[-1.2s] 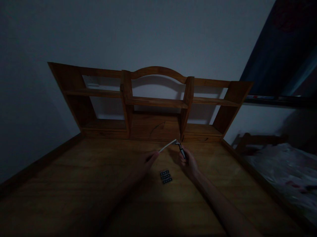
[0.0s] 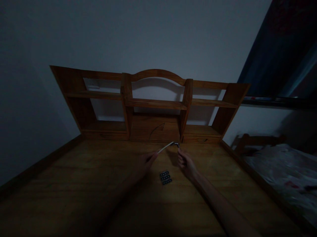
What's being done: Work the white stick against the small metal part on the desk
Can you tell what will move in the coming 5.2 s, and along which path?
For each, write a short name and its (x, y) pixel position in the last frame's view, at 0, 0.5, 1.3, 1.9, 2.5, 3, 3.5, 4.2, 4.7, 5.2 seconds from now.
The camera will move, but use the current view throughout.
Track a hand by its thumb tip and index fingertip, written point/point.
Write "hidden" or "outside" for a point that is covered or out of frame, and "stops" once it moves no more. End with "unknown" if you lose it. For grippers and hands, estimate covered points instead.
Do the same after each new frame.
white toothbrush-like stick: (160, 151) (162, 151) (162, 150) (162, 150) (163, 156) (162, 161) stops
metal razor handle: (179, 151) (180, 150) (179, 150) (178, 152) (182, 151) (183, 153) stops
left hand: (158, 154)/(161, 156) (158, 155)/(160, 153) (158, 155)/(160, 152) (158, 155)/(161, 152) (161, 157)/(164, 161) (161, 160)/(165, 166) stops
right hand: (179, 149)/(182, 158) (178, 151)/(182, 160) (178, 152)/(182, 161) (175, 152)/(182, 161) (184, 148)/(183, 160) (185, 148)/(185, 155) (188, 147)/(187, 157) (189, 147)/(189, 159) stops

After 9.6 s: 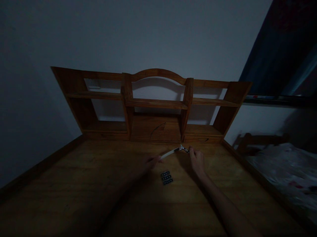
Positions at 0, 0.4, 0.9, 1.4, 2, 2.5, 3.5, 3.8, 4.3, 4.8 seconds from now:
white toothbrush-like stick: (163, 156) (156, 157) (156, 160) (158, 160) (158, 160) (158, 160) (158, 160) (158, 160) hidden hidden
metal razor handle: (188, 151) (186, 152) (183, 154) (183, 154) (183, 155) (182, 155) (182, 155) (182, 155) (172, 160) (170, 159)
dark razor blade cartridge: (166, 178) (166, 178) (166, 178) (166, 178) (166, 177) (164, 174) (164, 173) (162, 159) stops
left hand: (160, 156)/(162, 163) (158, 158)/(158, 163) (155, 159)/(155, 162) (170, 185)/(172, 174) (167, 184)/(170, 174) (165, 179)/(168, 171) (167, 175)/(169, 172) (163, 160)/(164, 159) (161, 156)/(163, 157) (160, 157)/(162, 155)
right hand: (191, 146)/(190, 158) (189, 147)/(190, 159) (185, 149)/(188, 161) (186, 148)/(188, 161) (185, 149)/(187, 161) (184, 149)/(186, 162) (184, 149)/(185, 161) (183, 149)/(184, 161) (170, 160)/(170, 165) (169, 161)/(166, 164)

